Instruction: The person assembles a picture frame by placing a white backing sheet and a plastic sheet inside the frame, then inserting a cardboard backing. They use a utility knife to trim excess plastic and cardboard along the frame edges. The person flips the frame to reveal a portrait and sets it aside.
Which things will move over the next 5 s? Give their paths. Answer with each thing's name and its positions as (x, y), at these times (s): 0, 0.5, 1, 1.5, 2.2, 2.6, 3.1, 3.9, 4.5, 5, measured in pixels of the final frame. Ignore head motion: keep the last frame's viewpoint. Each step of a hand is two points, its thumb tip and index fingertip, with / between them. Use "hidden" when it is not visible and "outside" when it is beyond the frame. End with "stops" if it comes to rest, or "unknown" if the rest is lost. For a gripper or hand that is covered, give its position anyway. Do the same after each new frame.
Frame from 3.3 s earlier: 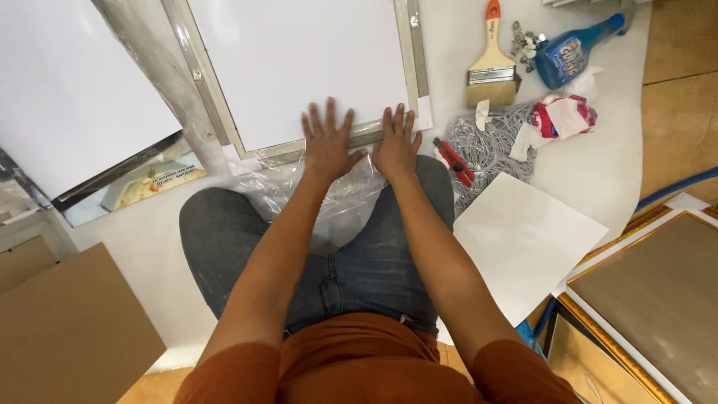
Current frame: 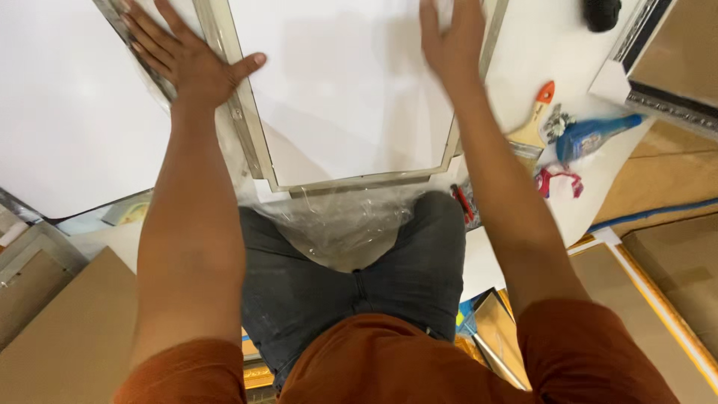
clear plastic sheet: (337, 222) (332, 223) (336, 217) (365, 227) (389, 199) (393, 221) (382, 235) (407, 246) outside outside
left hand: (262, 58)/(149, 2) (275, 85)/(173, 31) (329, 262)/(324, 230) (365, 283)/(367, 280) (386, 269)/(360, 219) (379, 289)/(375, 279) (374, 294)/(368, 272) (380, 346)/(370, 353) outside outside

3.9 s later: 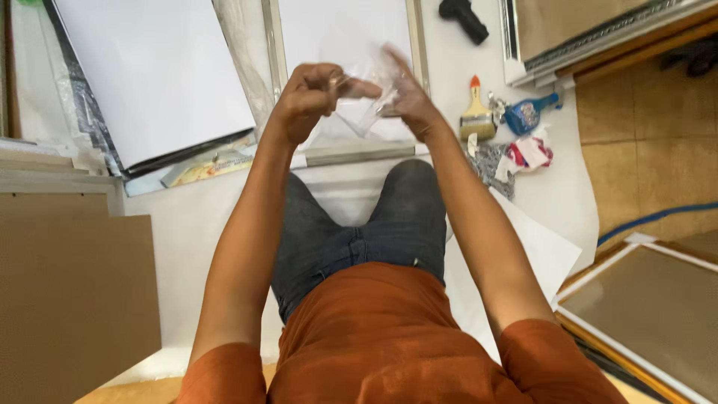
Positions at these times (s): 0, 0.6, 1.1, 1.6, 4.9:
clear plastic sheet: (353, 84) outside outside outside (347, 64)
left hand: (331, 103)/(324, 104) outside outside (329, 8)/outside (372, 97)/(356, 65)
right hand: (380, 108)/(389, 56) outside outside (425, 6)/outside unknown

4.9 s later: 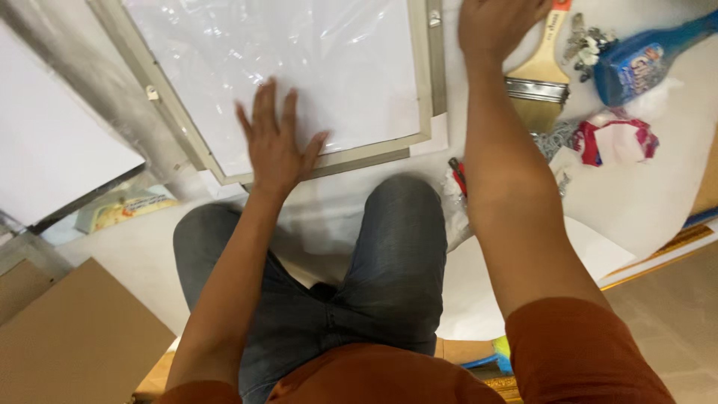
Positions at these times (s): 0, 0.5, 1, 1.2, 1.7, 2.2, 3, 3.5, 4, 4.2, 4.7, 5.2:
clear plastic sheet: (286, 50) (286, 65) (288, 65) (291, 65) (315, 73) (298, 102) (294, 112) (293, 107) (290, 98) (292, 92) (296, 83) (296, 96)
left hand: (330, 133)/(297, 85) (323, 149)/(274, 86) (323, 148)/(274, 83) (309, 141)/(266, 86) (229, 172)/(169, 171) (252, 200)/(163, 165) (259, 196)/(167, 160) (252, 184)/(166, 159) stops

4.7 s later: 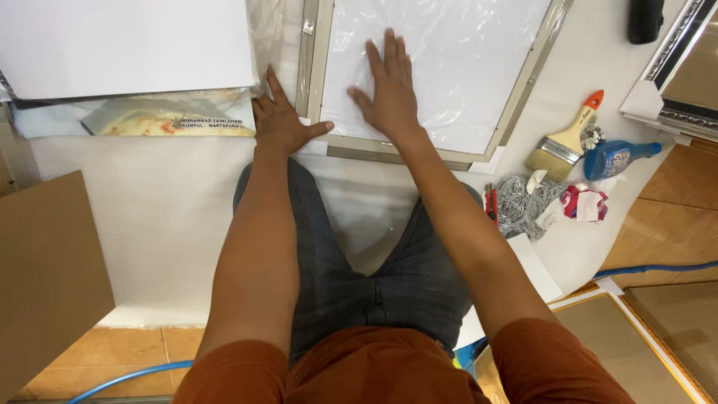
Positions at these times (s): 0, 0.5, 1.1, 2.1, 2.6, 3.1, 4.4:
clear plastic sheet: (426, 65) (425, 75) (422, 76) (431, 39) hidden hidden outside
left hand: (333, 131)/(264, 69) (335, 132)/(267, 71) (334, 132)/(267, 71) (336, 130)/(267, 65) (339, 123)/(271, 67) (335, 119)/(264, 66) outside
right hand: (351, 93)/(370, 43) (345, 118)/(370, 46) (345, 142)/(354, 58) (348, 83)/(369, 20) unknown

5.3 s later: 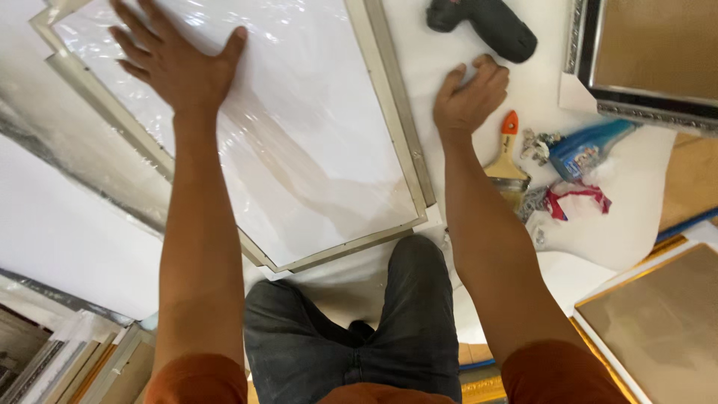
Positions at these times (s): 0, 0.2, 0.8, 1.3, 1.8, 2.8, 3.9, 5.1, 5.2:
clear plastic sheet: (269, 101) (264, 104) (283, 163) (283, 163) (283, 163) (283, 163) (283, 163) (283, 163) hidden
brown cardboard backing board: (170, 399) (170, 399) (170, 399) (170, 399) outside hidden (363, 227) (321, 187) (320, 183)
left hand: (237, 41)/outside (258, 53)/(174, 4) (295, 137)/(232, 103) (222, 361)/(189, 352) outside unknown
right hand: (459, 66)/(476, 61) (458, 73)/(478, 64) (453, 72)/(482, 61) (315, 263)/(326, 239) outside/(202, 380) outside outside/(454, 361) (428, 324)/(433, 286) (426, 333)/(435, 295)

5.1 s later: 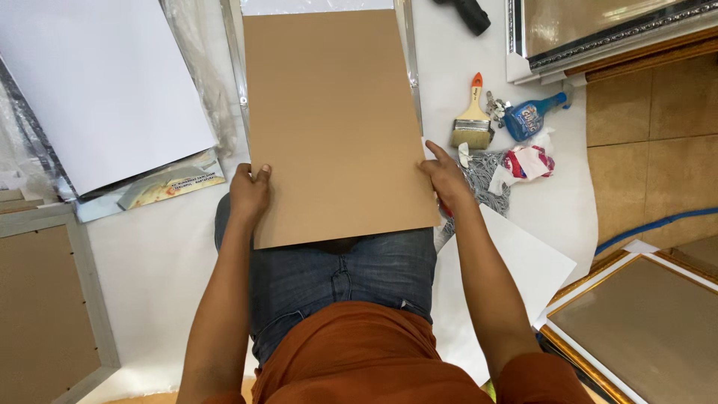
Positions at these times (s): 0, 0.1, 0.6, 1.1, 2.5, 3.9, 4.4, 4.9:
brown cardboard backing board: (334, 129) (335, 126) (329, 104) (331, 103) (331, 67) (330, 89) stops
left hand: (266, 164)/(257, 170) (266, 164)/(257, 170) (267, 151)/(255, 154) (269, 153)/(260, 153) (300, 154)/(310, 129) (279, 147)/(262, 129) stops
right hand: (420, 165)/(425, 144) (419, 172)/(425, 151) (377, 220)/(376, 172) (374, 215)/(349, 185) (378, 146)/(351, 117) (406, 127)/(412, 128) (408, 129)/(416, 121) (395, 132)/(398, 121)

